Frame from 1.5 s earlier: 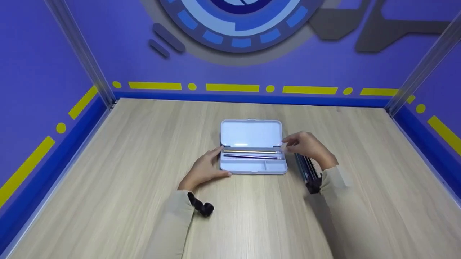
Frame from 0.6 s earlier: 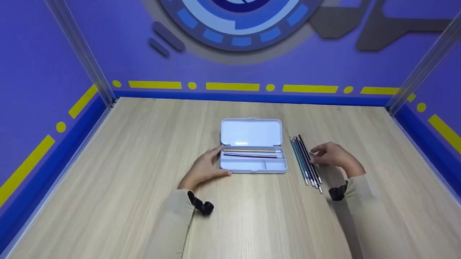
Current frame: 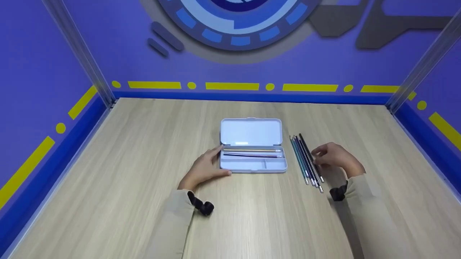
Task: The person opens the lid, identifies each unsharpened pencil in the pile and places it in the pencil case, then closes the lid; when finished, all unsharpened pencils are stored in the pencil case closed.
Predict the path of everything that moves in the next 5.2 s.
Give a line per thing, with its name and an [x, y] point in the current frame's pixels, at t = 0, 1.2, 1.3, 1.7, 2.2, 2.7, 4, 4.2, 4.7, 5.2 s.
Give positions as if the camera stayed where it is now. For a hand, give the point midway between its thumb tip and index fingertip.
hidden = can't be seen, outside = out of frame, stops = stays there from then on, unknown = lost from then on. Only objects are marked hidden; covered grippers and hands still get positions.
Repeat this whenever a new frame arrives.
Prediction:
dark unsharpened pencil: [312, 158] [309, 147] [307, 146] [299, 139] [282, 135] [264, 138] [252, 152] stops
right hand: [315, 160] [313, 153] [312, 151] [304, 145] [289, 142] [272, 144] [263, 150] [267, 149] [286, 148] [302, 151]

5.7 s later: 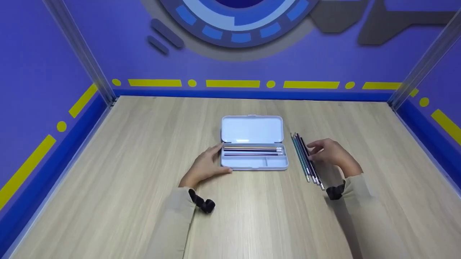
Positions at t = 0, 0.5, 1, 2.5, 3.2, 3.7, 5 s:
dark striped unsharpened pencil: [313, 163] [312, 163] [315, 158] [293, 137] [267, 136] [258, 141] [254, 152]
right hand: [310, 155] [313, 159] [313, 157] [295, 139] [269, 138] [259, 143] [269, 147]

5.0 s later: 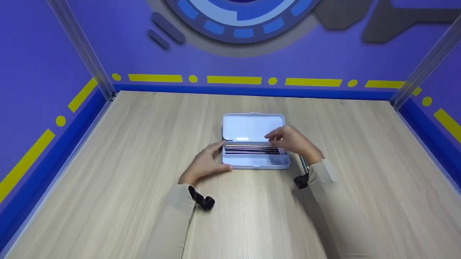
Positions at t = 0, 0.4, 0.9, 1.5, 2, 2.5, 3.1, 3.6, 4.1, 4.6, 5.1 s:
dark striped unsharpened pencil: [309, 157] [309, 157] [309, 157] [309, 157] [311, 157] [314, 154] [311, 150] [303, 140] [288, 131] [275, 129] [263, 133]
right hand: [270, 144] [283, 145] [299, 148] [311, 154] [314, 158] [313, 156] [312, 152] [306, 144] [294, 138] [280, 135] [268, 139]

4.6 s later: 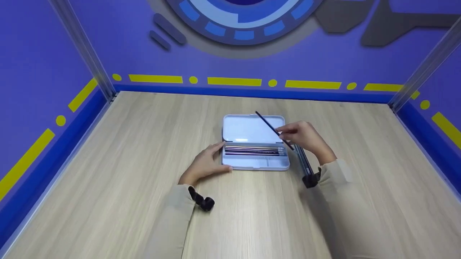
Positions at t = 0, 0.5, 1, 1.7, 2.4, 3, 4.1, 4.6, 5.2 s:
dark striped unsharpened pencil: [275, 131] [262, 135] [259, 141] [253, 148] stops
right hand: [280, 137] [268, 140] [263, 145] [259, 151] [264, 144] [270, 123] [261, 119] [264, 123] [266, 133]

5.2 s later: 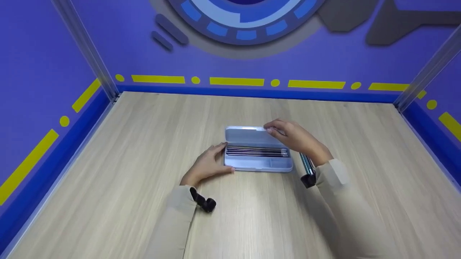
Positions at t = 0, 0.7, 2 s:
right hand: [268, 134] [268, 151] [266, 166]

